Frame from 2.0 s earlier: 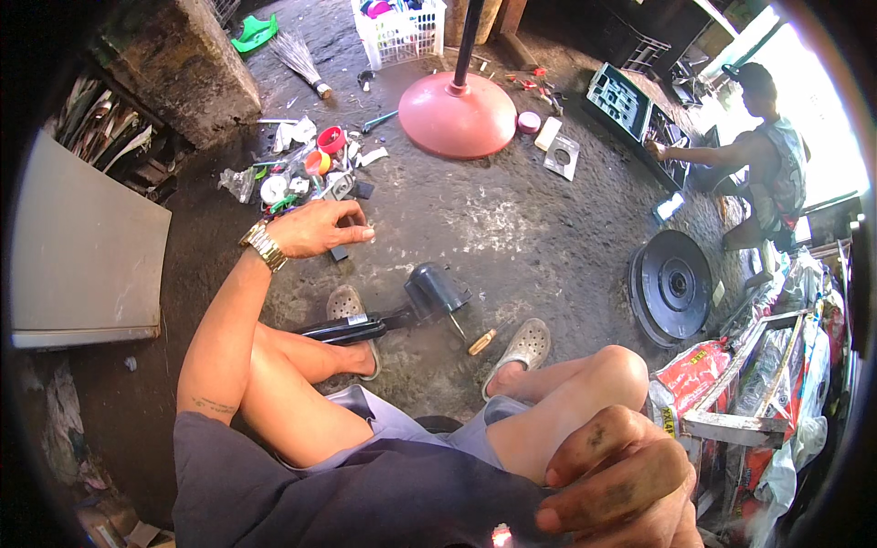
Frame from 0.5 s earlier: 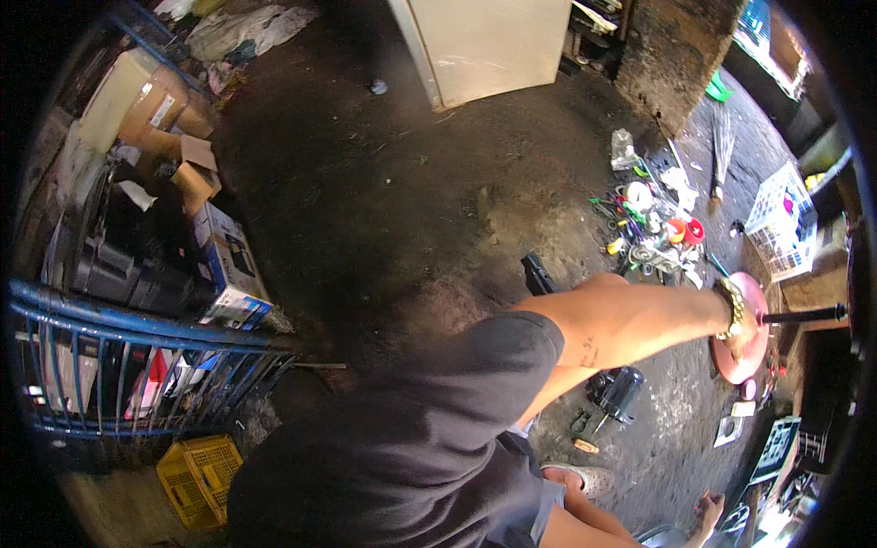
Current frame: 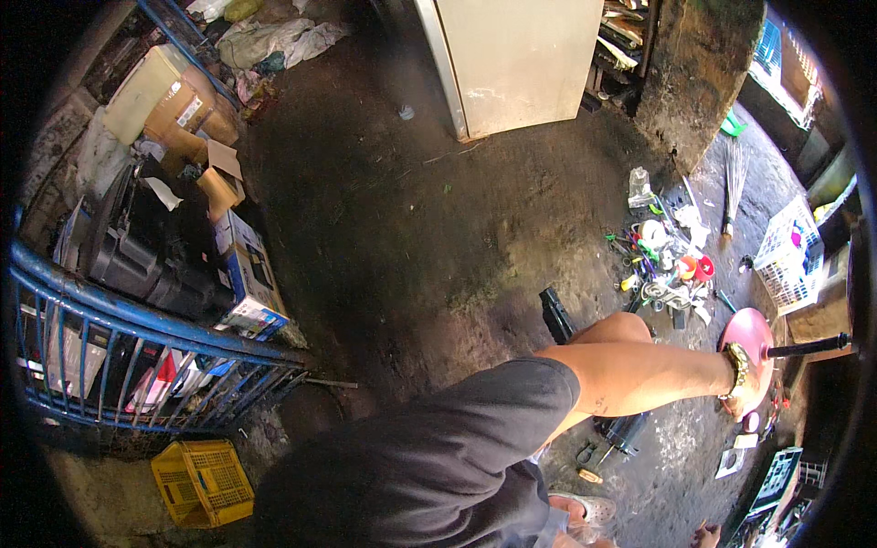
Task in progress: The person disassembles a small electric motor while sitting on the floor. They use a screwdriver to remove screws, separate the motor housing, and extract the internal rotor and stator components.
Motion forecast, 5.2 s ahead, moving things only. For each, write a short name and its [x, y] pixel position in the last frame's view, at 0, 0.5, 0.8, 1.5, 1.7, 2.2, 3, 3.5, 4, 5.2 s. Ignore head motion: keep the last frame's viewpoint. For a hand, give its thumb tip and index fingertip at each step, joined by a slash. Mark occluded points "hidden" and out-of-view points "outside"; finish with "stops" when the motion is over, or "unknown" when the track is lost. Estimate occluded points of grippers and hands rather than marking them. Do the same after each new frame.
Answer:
lit cigarette: [698, 527] [690, 531] [691, 534] [695, 527] [696, 525] [697, 523] [692, 533] [692, 534] [692, 530] [741, 509]
left hand: [734, 421]/[732, 394] [718, 425]/[721, 398] [731, 377]/[727, 354] [733, 363]/[733, 343] [729, 357]/[724, 339] [729, 357]/[725, 341] [641, 483]/[652, 465] [631, 493]/[641, 481] [628, 488]/[637, 477] [664, 400]/[664, 416]
right hand: [698, 527]/[703, 526] [692, 530]/[695, 539] [688, 537]/[693, 539] [696, 530]/[699, 533] [696, 526]/[698, 528] [696, 525]/[698, 527] [686, 539]/[692, 539] [686, 542]/[694, 540] [690, 535]/[696, 537] [736, 515]/[736, 521]

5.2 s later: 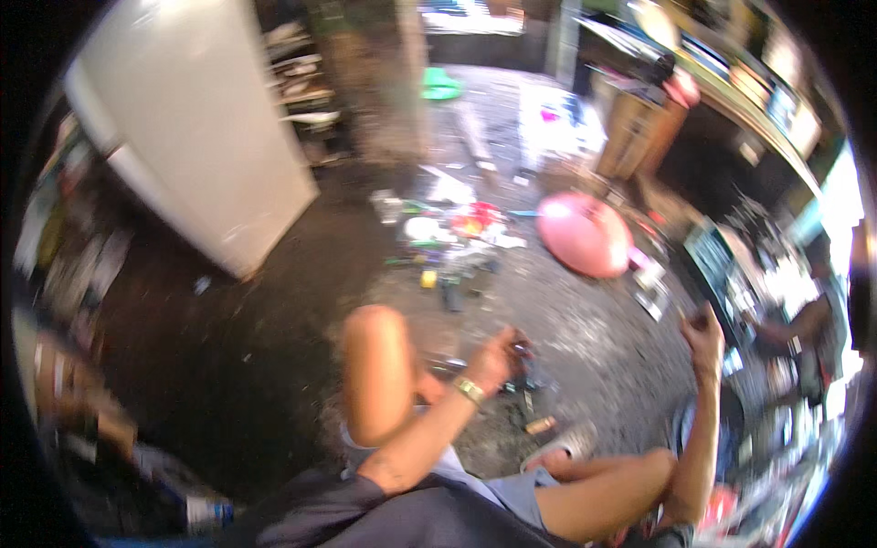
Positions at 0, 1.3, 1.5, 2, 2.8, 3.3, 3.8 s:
lit cigarette: [681, 315] [631, 484] [649, 505] [714, 349] [603, 419] [608, 415] [610, 415]
left hand: [507, 331]/[522, 340] [477, 250]/[475, 251] [482, 248]/[479, 249] [470, 247]/[467, 248] [459, 247]/[453, 250] [481, 260]/[475, 261] [485, 267]/[478, 268]
right hand: [682, 323]/[690, 324] [683, 540]/[680, 529] outside [712, 358]/[721, 344] [604, 420]/[606, 419] [609, 415]/[611, 415] [613, 415]/[614, 413]

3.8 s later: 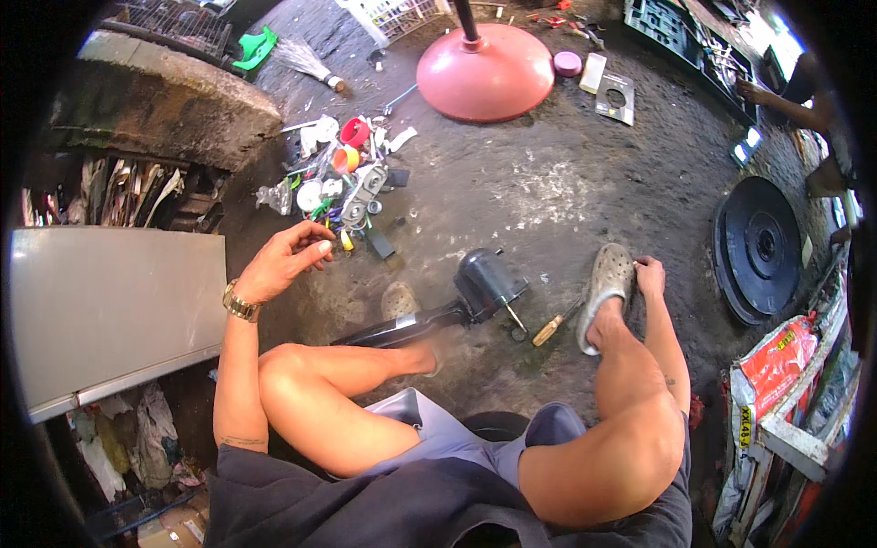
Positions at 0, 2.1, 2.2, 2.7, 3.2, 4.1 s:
black fan motor with attached pole: [482, 289] [482, 289] [482, 289] [482, 279] [506, 259] [510, 258]
wooden-handled screwdriver: [547, 332] [547, 332] [547, 332] [547, 332] [547, 332] [564, 378]
left hand: [327, 244]/[332, 241] [377, 316]/[370, 297] [400, 310]/[395, 290] [449, 314]/[442, 286] [473, 296]/[466, 272] [478, 299]/[471, 274]
right hand: [638, 262]/[638, 258] [640, 365]/[639, 361] [616, 400]/[616, 396] [596, 411]/[596, 407] [577, 403]/[579, 396] [557, 379]/[557, 369]

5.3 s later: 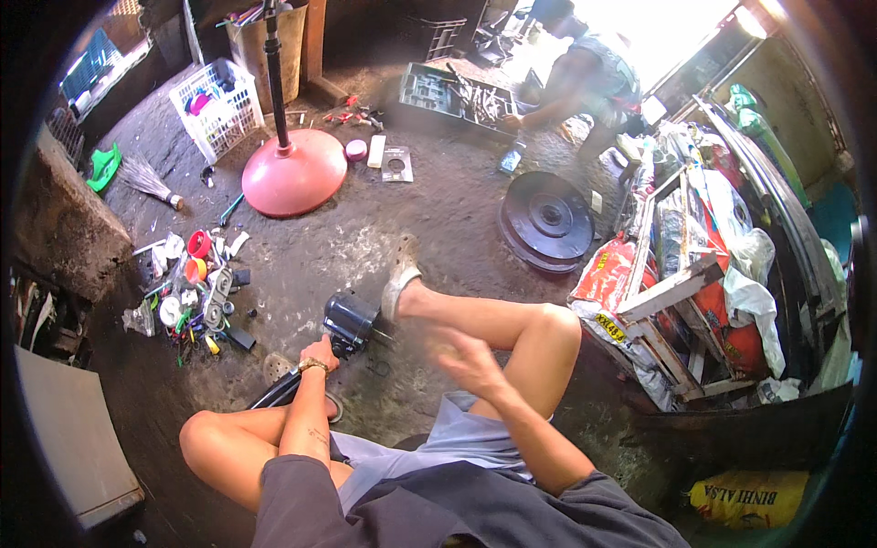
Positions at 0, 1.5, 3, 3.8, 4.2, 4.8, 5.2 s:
wooden-handled screwdriver: [428, 349] [375, 368] [379, 355] [365, 366] [366, 358] [377, 354] [381, 357]
right hand: [433, 356]/[430, 331] [378, 382]/[376, 366] [381, 364]/[384, 353] [373, 375]/[375, 367] [373, 369]/[372, 362] [378, 360]/[380, 361] [380, 367]/[379, 361]

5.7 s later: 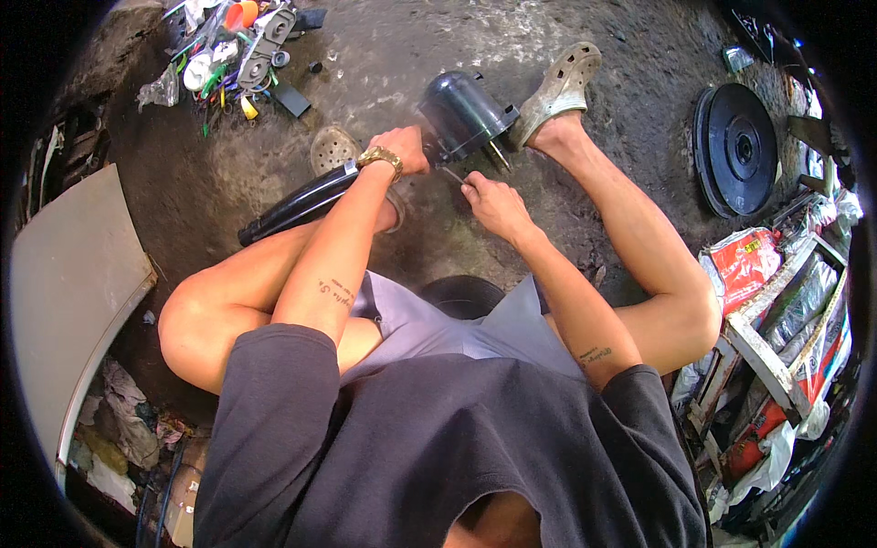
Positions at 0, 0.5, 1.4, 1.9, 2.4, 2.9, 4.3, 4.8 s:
black fan motor with attached pole: [458, 118] [462, 117] [448, 105] [448, 106] [449, 104] [450, 105] [446, 98] [453, 106]
wooden-handled screwdriver: [466, 185] [456, 177] [440, 174] [449, 166] [463, 174] [450, 168] [487, 126] [454, 160]
right hand: [464, 188]/[469, 188] [458, 180]/[464, 183] [437, 174]/[441, 179] [444, 162]/[447, 162] [446, 158]/[449, 166] [450, 166]/[456, 168] [449, 109]/[452, 117] [436, 150]/[444, 158]

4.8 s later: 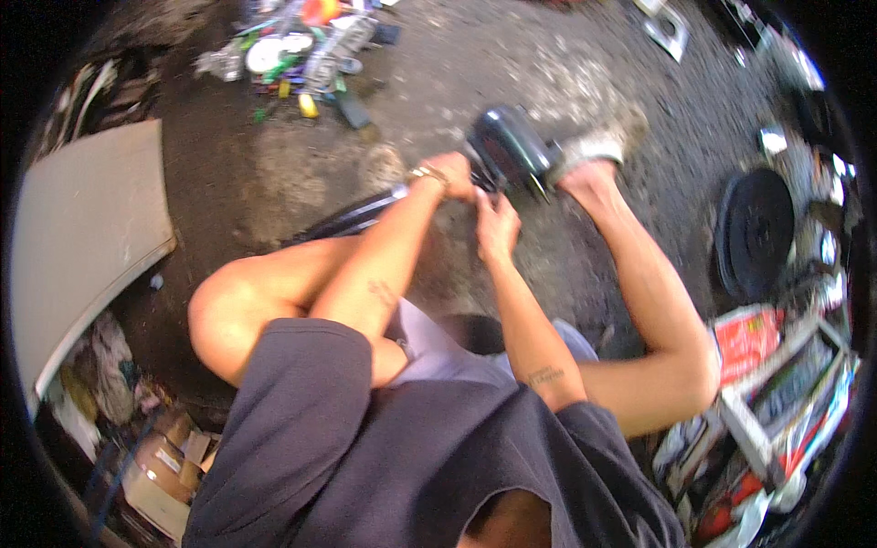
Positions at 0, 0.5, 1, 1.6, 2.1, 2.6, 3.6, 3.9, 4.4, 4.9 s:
black fan motor with attached pole: [504, 151] [490, 138] [496, 146] [500, 145] [504, 146] [499, 142] [468, 122] [480, 131] [483, 131] [491, 134]
wooden-handled screwdriver: [495, 203] [505, 178] [501, 222] [497, 215] [499, 205] [503, 221] [478, 187] [470, 178] [489, 185] [499, 195]
left hand: [468, 199]/[458, 181] [469, 196]/[463, 177] [461, 193]/[452, 177] [461, 194]/[453, 177] [464, 193]/[458, 175] [466, 190]/[461, 169] [442, 169]/[431, 146] [451, 178]/[438, 155] [463, 181]/[449, 157] [475, 187]/[458, 141]
right hand: [481, 190]/[486, 199] [496, 154]/[504, 131] [503, 231]/[506, 218] [498, 221]/[505, 210] [502, 201]/[501, 203] [505, 212]/[497, 212] [478, 189]/[478, 186] [470, 204]/[475, 202] [490, 192]/[491, 178] [504, 190]/[509, 187]

